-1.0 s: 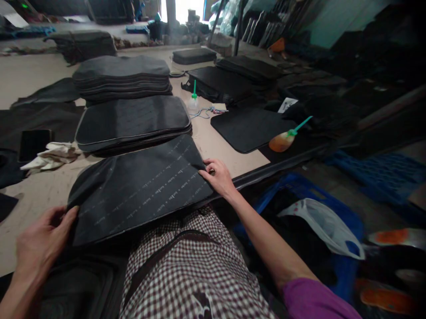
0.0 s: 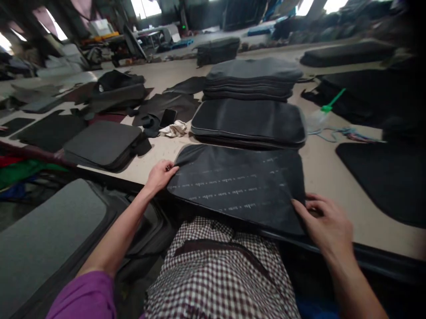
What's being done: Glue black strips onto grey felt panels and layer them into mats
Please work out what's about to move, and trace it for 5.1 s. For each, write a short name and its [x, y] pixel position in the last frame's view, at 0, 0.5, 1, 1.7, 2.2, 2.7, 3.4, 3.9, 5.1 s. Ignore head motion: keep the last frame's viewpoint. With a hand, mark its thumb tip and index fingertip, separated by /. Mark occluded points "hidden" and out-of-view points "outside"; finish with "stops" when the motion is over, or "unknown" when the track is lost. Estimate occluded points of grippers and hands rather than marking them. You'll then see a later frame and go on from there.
left hand: [177, 167]/[174, 170] [178, 170]/[174, 172] [178, 172]/[174, 173] [178, 171]/[174, 173] [178, 171]/[174, 172] [178, 170]/[173, 173] [177, 171]/[172, 173] [177, 170]/[172, 165] [202, 162]/[202, 148]
right hand: [298, 202]/[307, 212] [297, 203]/[307, 212] [297, 203]/[307, 211] [297, 202]/[306, 211] [298, 202]/[307, 212] [297, 202]/[307, 213] [296, 203]/[306, 213] [295, 201]/[308, 196] [302, 200]/[287, 192]

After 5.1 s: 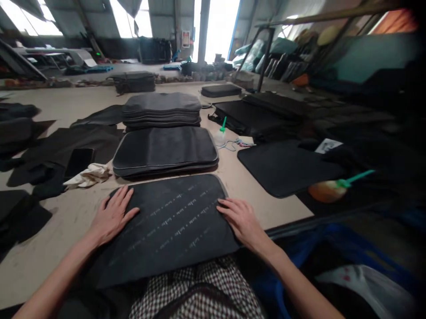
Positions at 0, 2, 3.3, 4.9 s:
black lining fabric with printed lettering: [170, 223] [163, 226] [172, 231] [173, 237]
left hand: [136, 208]/[134, 190] [106, 205]/[103, 206] [96, 231]/[89, 237] [82, 269]/[87, 262]
right hand: [229, 214]/[219, 210] [220, 191]/[231, 194] [229, 209]/[232, 203] [255, 245]/[249, 230]

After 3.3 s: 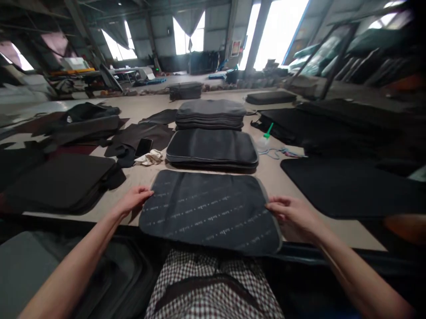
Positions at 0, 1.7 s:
left hand: [156, 192]/[150, 196] [147, 213]/[146, 213]
right hand: [265, 206]/[269, 204] [292, 240]/[286, 232]

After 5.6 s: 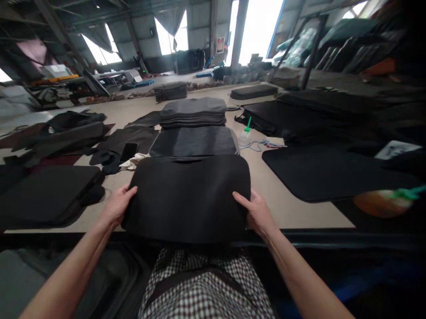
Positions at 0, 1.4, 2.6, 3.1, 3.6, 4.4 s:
amber glue bottle with green nozzle: [383, 203] [399, 195] [130, 205] [117, 202] [133, 178] [240, 174]
left hand: [138, 183]/[138, 182] [191, 214]/[196, 196] [191, 229]/[186, 198] [189, 228]/[182, 197] [186, 224]/[186, 200] [190, 224]/[191, 202]
right hand: [236, 192]/[234, 183] [379, 197]/[419, 203] [153, 210]/[161, 191] [145, 209]/[145, 193] [151, 182]/[152, 171] [241, 178]/[250, 165]

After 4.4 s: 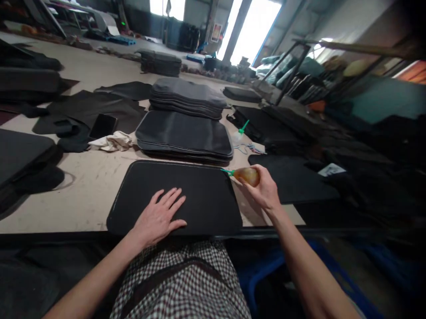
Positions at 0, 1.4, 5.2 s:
amber glue bottle with green nozzle: [247, 176] [221, 235] hidden
left hand: [185, 222]/[186, 198] [163, 191]/[176, 186] outside
right hand: [241, 179]/[250, 168] [226, 255]/[234, 234] [190, 232]/[183, 223]

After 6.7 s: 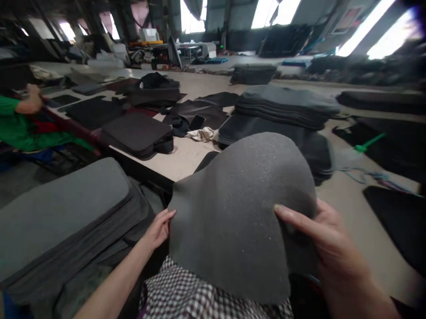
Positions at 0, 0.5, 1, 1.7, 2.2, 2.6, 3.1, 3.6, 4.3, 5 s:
plain grey felt panel: [240, 217] [247, 199] [261, 193] [262, 187] [261, 189] [261, 185] [258, 188] [263, 191] stops
left hand: [176, 212]/[175, 211] [190, 170]/[185, 165] [210, 165]/[202, 163] [213, 164]/[204, 163] [212, 166]/[203, 163] [212, 164]/[205, 155] [209, 165]/[206, 156] [250, 197]/[252, 177] [221, 193]/[224, 177] [217, 193]/[222, 181]
right hand: [277, 207]/[276, 194] [323, 228]/[311, 228] [328, 220]/[319, 225] [325, 212]/[321, 220] [319, 213]/[326, 223] [297, 214]/[296, 202] [290, 217]/[289, 208] [288, 219]/[286, 209] [266, 219]/[278, 205] outside

